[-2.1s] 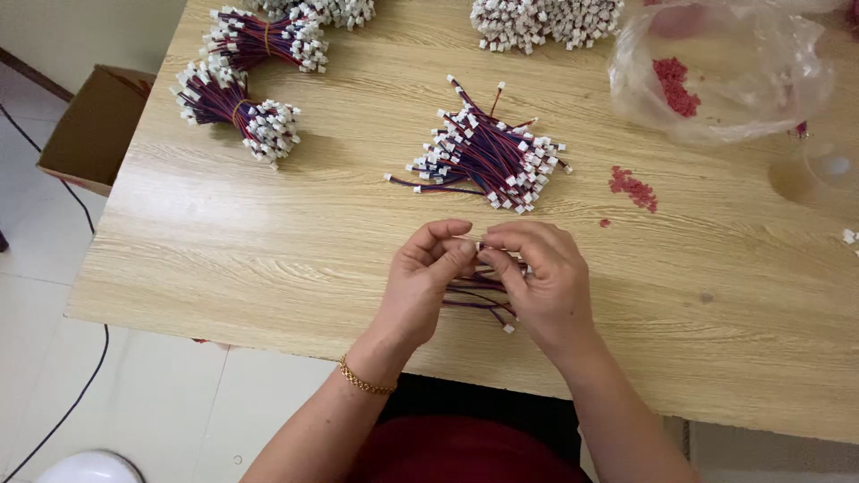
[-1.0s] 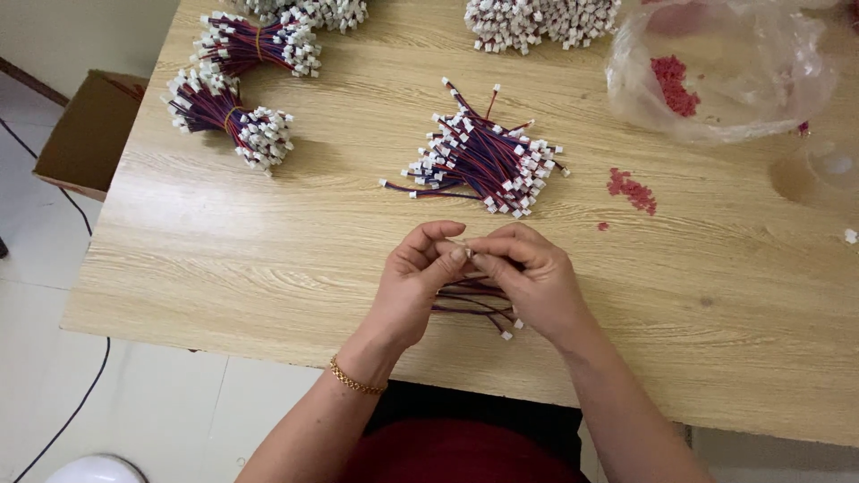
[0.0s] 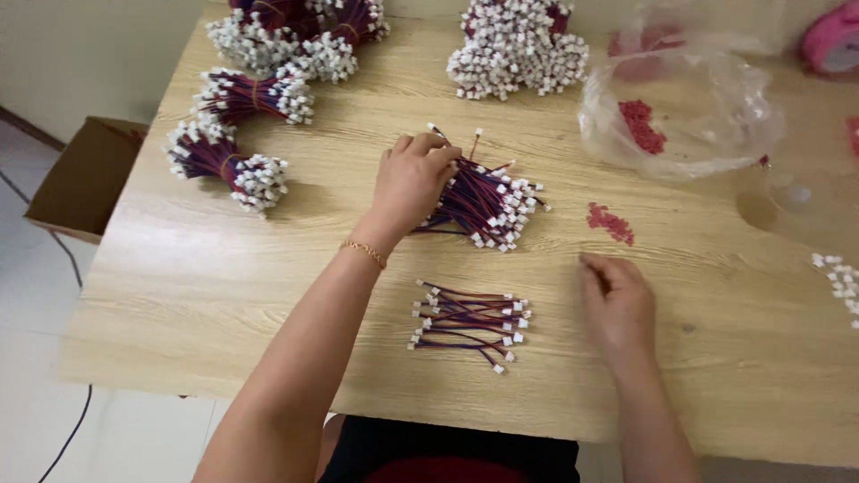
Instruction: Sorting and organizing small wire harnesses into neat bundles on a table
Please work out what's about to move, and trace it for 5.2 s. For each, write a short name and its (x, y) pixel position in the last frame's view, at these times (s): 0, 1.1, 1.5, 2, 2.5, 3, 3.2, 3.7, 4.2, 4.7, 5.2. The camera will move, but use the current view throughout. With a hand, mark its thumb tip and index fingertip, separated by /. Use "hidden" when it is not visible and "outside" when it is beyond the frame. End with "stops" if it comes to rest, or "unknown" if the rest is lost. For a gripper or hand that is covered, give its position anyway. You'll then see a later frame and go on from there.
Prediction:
red-blue wire with white connectors: hidden (442, 223) (453, 239) (484, 273) (489, 277) (493, 277) (497, 280) (496, 292) (489, 304) (472, 288) (466, 290)
left hand: (453, 168)/(458, 156) (409, 235)/(410, 222) (427, 253)/(425, 238) (445, 274)/(447, 262) (446, 276)/(444, 260) (452, 282)/(446, 261) (459, 287)/(452, 266) (461, 288)/(457, 266) (460, 297)/(464, 276) (422, 282)/(426, 272) (411, 209)/(411, 195)
right hand: (587, 270)/(585, 258) (574, 274)/(578, 262) (569, 266)/(579, 265) (528, 273)/(517, 267) (470, 290)/(470, 281) (463, 286)/(465, 279) (465, 291)/(460, 285) (462, 294)/(464, 285) (467, 301)/(464, 290) (572, 266)/(584, 263) (562, 272)/(568, 272)

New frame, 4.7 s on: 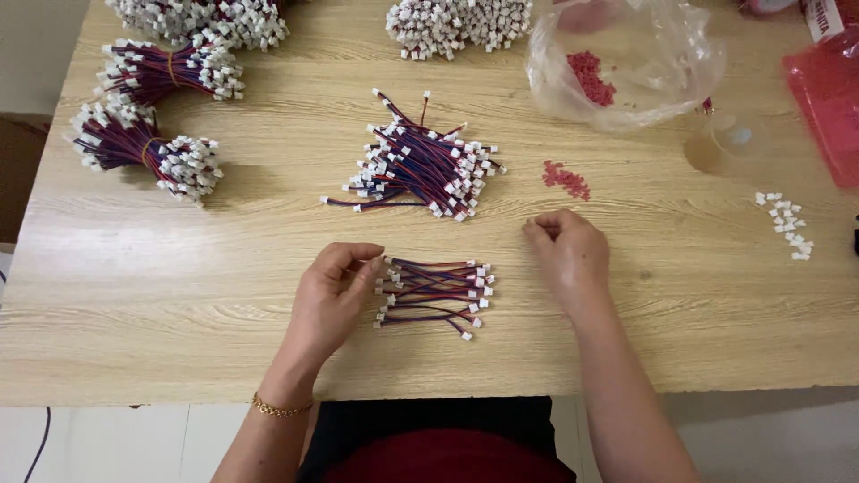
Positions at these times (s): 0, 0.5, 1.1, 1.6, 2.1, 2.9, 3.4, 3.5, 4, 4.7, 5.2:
red-blue wire with white connectors: hidden hidden hidden hidden hidden (410, 185) (393, 208) (396, 212) (397, 220) (438, 255) (438, 265)
left hand: (376, 262)/(380, 252) (355, 186)/(354, 170) (376, 127)/(378, 122) (358, 122)/(360, 119) (409, 127)/(406, 129) (379, 186)/(378, 179) (347, 226)/(355, 221) (352, 235)/(362, 229) (364, 251)/(359, 231) (402, 252)/(388, 226) (410, 250)/(400, 223)
right hand: (529, 229)/(540, 225) (519, 236)/(525, 235) (508, 236)/(509, 228) (502, 238)/(503, 231) (503, 251)/(505, 240) (460, 248)/(468, 232) (443, 279)/(444, 270) (450, 283)/(452, 276) (452, 294)/(452, 284) (402, 255)/(400, 246) (406, 248)/(403, 238)

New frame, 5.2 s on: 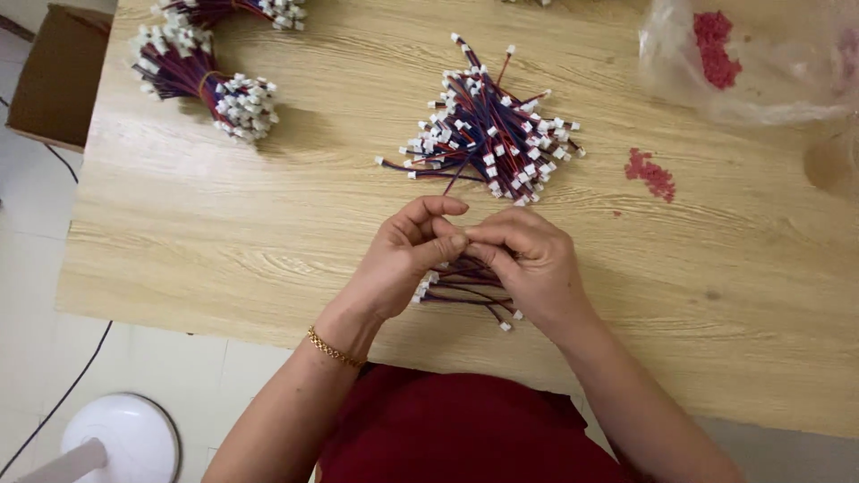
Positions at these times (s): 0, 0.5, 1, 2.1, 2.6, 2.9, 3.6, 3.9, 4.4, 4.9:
red-blue wire with white connectors: hidden hidden hidden (474, 179) (518, 207) (511, 222) (507, 238) (511, 240) (509, 247) hidden
left hand: (468, 242)/(462, 208) (470, 257)/(467, 226) (493, 152)/(502, 135) (425, 185)/(429, 168) (453, 214)/(451, 190) (462, 222)/(458, 190) (465, 229)/(463, 196) (473, 235)/(471, 200) (453, 241)/(462, 238) (449, 286)/(456, 272)
right hand: (467, 244)/(465, 234) (478, 257)/(467, 244) (544, 240)/(539, 222) (606, 205)/(602, 196) (497, 222)/(491, 210) (479, 221)/(476, 217) (474, 233)/(473, 223) (484, 236)/(481, 224) (606, 204)/(604, 191) (628, 174)/(657, 155)

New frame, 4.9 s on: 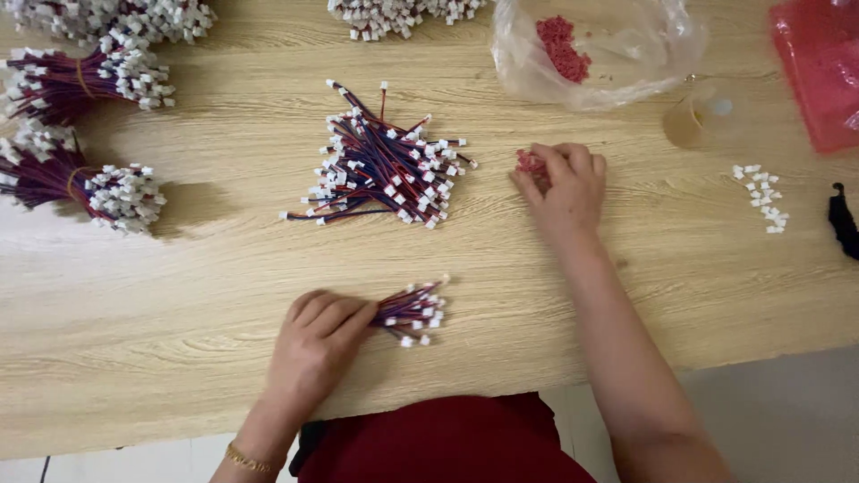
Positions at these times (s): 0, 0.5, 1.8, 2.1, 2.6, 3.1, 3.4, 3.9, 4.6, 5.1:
small bunch of red-blue wire harnesses: (389, 313) (136, 312) (134, 322) stops
red-blue wire with white connectors: hidden hidden hidden (389, 203) (390, 232) (387, 250) (387, 257) (404, 261) (412, 288) (417, 291)
left hand: (371, 322)/(374, 306) (143, 333)/(120, 321) (350, 142)/(349, 143) (362, 215)/(368, 208) (364, 277)/(362, 266) (364, 290)/(366, 268) (350, 287)/(351, 269) (357, 280)/(351, 258) (371, 294)/(364, 271) (377, 296)/(369, 272)
right hand: (514, 172)/(534, 149) (509, 162)/(520, 142) (602, 201)/(600, 183) (585, 210)/(590, 200) (584, 222)/(575, 215) (552, 224)/(565, 221) (567, 215)/(569, 215) (414, 289)/(412, 270) (375, 301)/(366, 295) (380, 306)/(374, 296)

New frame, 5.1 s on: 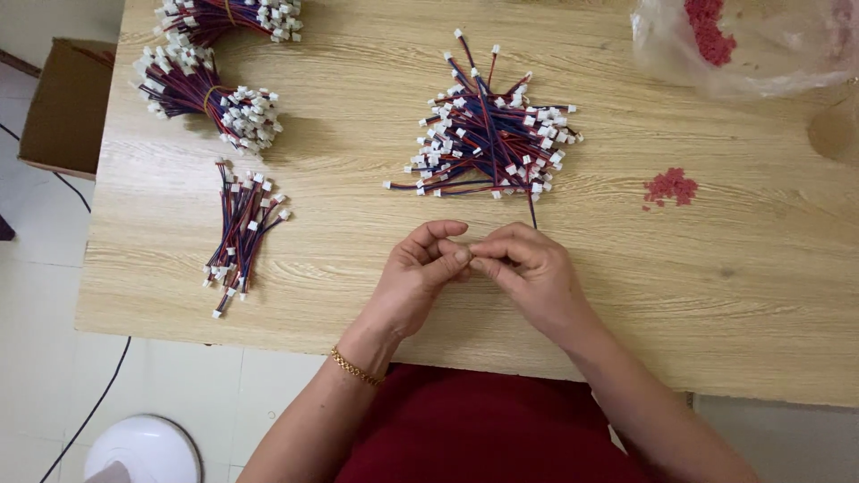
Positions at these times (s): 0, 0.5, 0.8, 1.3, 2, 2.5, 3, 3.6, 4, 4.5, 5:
red-blue wire with white connectors: (528, 197) (528, 197) (535, 208) (523, 184) (556, 198) (587, 182) (537, 232) (506, 243) (523, 243) (518, 258) (518, 262)
left hand: (468, 253)/(463, 229) (475, 263)/(475, 240) (468, 272)/(470, 257) (483, 223)/(486, 202) (511, 185)/(516, 180) (513, 183)/(513, 176) (465, 219)/(467, 214) (458, 231)/(461, 224) (466, 237)/(462, 221) (478, 248)/(474, 227) (475, 247)/(473, 227)
right hand: (474, 261)/(471, 250) (481, 268)/(473, 259) (525, 225)/(535, 213) (554, 202)/(563, 208) (551, 217)/(554, 204) (651, 205)/(661, 200) (654, 200)/(659, 207) (509, 253)/(507, 242) (496, 250)/(501, 241) (484, 255)/(484, 247) (487, 259)/(488, 249)

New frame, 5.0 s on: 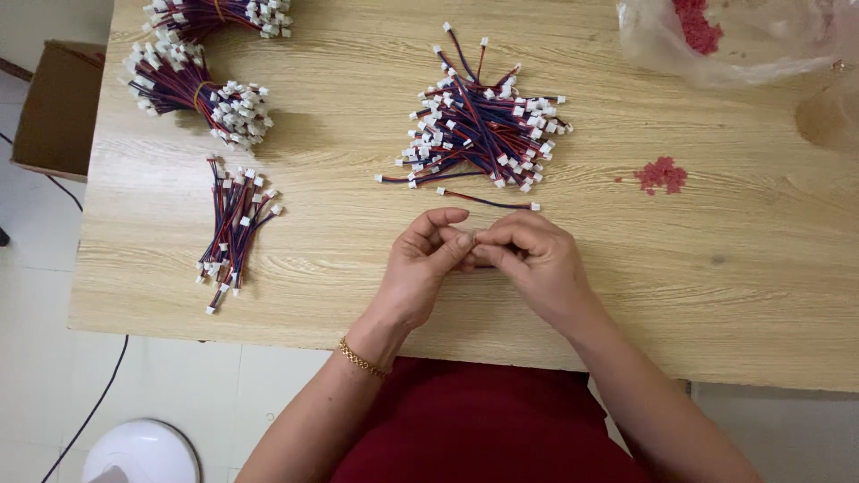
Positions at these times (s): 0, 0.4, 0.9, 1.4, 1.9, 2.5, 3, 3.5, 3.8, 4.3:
red-blue wire with white connectors: (507, 248) (508, 255) (502, 257) (486, 267) stops
red-blue wire with white connectors: (487, 201) (487, 201) (487, 201) (487, 201) (481, 211) (491, 217) (522, 221) (506, 241) stops
left hand: (466, 237)/(463, 217) (474, 248)/(470, 224) (462, 249)/(462, 225) (441, 215)/(442, 196) (440, 205)/(443, 199) (447, 218)/(451, 210) (460, 228)/(451, 205) (465, 234)/(458, 210) (465, 236)/(458, 212) (468, 242)/(461, 211)
right hand: (477, 247)/(478, 237) (483, 259)/(480, 246) (475, 259)/(469, 253) (555, 226)/(551, 214) (618, 186)/(624, 182) (520, 229)/(519, 214) (480, 230)/(475, 222) (474, 238)/(466, 228) (476, 243)/(476, 232) (474, 257)/(467, 242)

